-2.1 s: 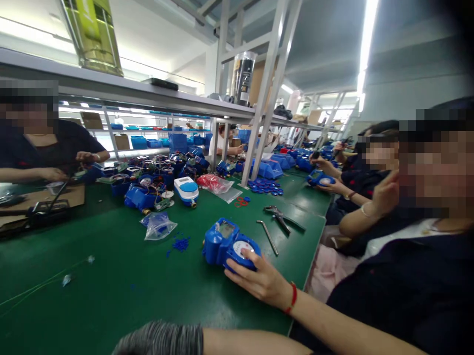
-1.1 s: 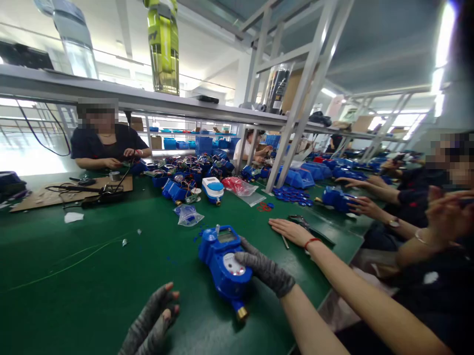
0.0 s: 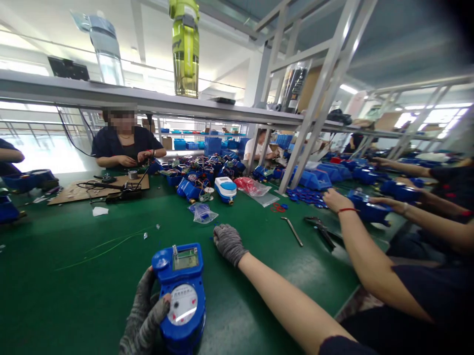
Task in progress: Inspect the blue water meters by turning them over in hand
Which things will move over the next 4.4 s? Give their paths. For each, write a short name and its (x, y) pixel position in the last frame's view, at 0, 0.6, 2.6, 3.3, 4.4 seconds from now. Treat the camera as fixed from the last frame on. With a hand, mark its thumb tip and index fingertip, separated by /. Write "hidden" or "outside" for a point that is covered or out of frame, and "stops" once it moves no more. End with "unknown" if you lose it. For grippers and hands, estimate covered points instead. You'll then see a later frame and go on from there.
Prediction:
right hand: (216, 236)/(216, 235) (224, 240)/(224, 241) (201, 286)/(200, 284) (197, 306)/(200, 300) (219, 239)/(218, 239)

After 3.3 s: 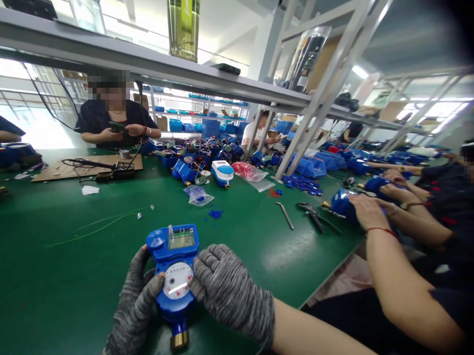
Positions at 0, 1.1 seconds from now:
right hand: (191, 280)/(195, 275) (214, 220)/(213, 220)

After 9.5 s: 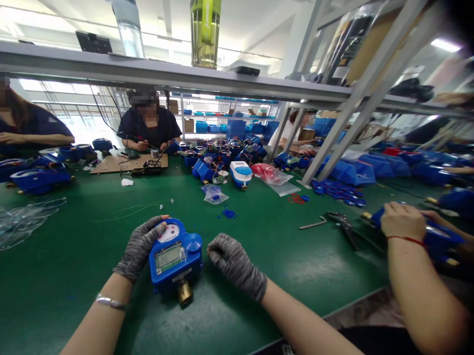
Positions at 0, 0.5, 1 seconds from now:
right hand: (214, 249)/(212, 250) (206, 268)/(202, 266) (199, 258)/(200, 253)

